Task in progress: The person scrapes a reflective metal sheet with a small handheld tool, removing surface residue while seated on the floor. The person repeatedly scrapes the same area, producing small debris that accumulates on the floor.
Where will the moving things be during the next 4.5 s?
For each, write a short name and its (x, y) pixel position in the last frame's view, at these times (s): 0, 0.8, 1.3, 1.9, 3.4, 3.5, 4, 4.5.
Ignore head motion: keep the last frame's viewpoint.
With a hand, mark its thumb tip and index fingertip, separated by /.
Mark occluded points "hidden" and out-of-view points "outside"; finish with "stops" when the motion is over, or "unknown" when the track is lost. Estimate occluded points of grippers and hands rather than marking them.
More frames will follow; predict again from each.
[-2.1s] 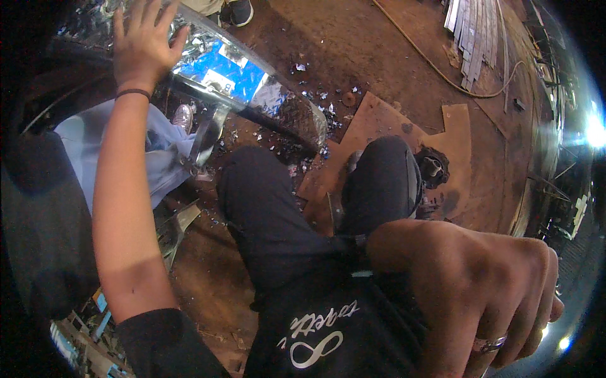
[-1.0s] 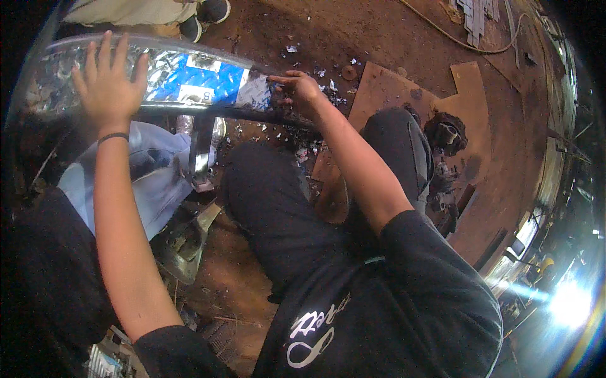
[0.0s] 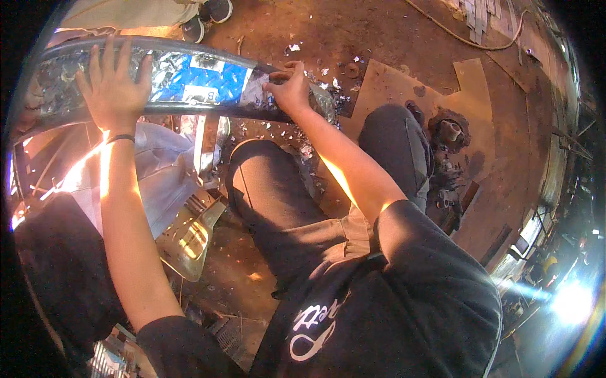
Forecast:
right hand: (267, 84)/(290, 64) (268, 84)/(293, 66) (278, 74)/(294, 59) (281, 74)/(292, 63) (275, 82)/(279, 79) (274, 80)/(281, 79) (278, 77)/(282, 75) (272, 75)/(279, 81)

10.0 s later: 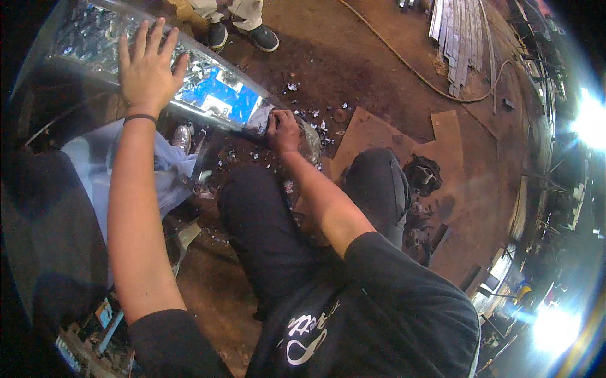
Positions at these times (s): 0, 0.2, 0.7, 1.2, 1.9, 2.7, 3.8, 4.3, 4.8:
right hand: (271, 116)/(273, 112) (272, 120)/(273, 116) (270, 121)/(272, 115) (275, 129)/(274, 113) (270, 124)/(273, 118) (271, 116)/(273, 115) (274, 125)/(276, 118) stops

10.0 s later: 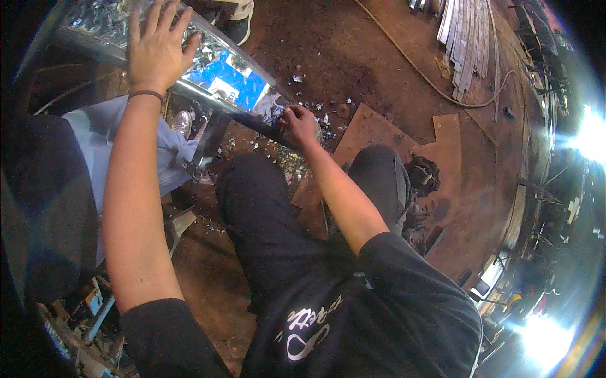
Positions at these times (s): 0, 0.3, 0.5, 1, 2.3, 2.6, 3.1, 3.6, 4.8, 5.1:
right hand: (282, 110)/(280, 111) (292, 97)/(292, 98) (273, 103)/(279, 104) (270, 99)/(269, 101) (273, 103)/(280, 95) (278, 103)/(284, 94) (285, 98)/(284, 92) (287, 98)/(285, 91) (290, 93)/(293, 96) (285, 98)/(289, 96)

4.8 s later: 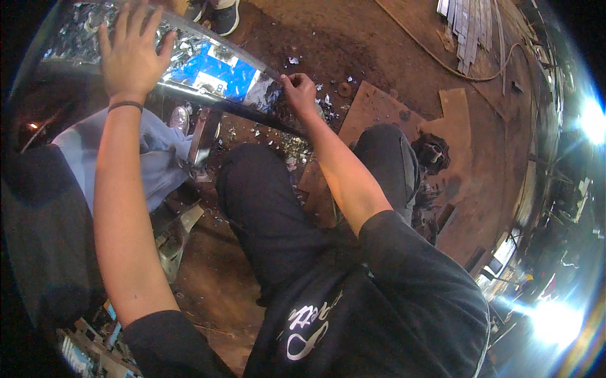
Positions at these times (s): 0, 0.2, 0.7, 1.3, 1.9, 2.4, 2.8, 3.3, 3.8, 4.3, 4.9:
right hand: (284, 77)/(288, 80) (279, 83)/(284, 80) (271, 84)/(277, 82) (270, 85)/(274, 82) (270, 87)/(274, 82) (271, 87)/(276, 82) (268, 87)/(274, 82) (271, 89)/(274, 79) (278, 90)/(271, 80) (277, 86)/(274, 74) (278, 94)/(267, 83)

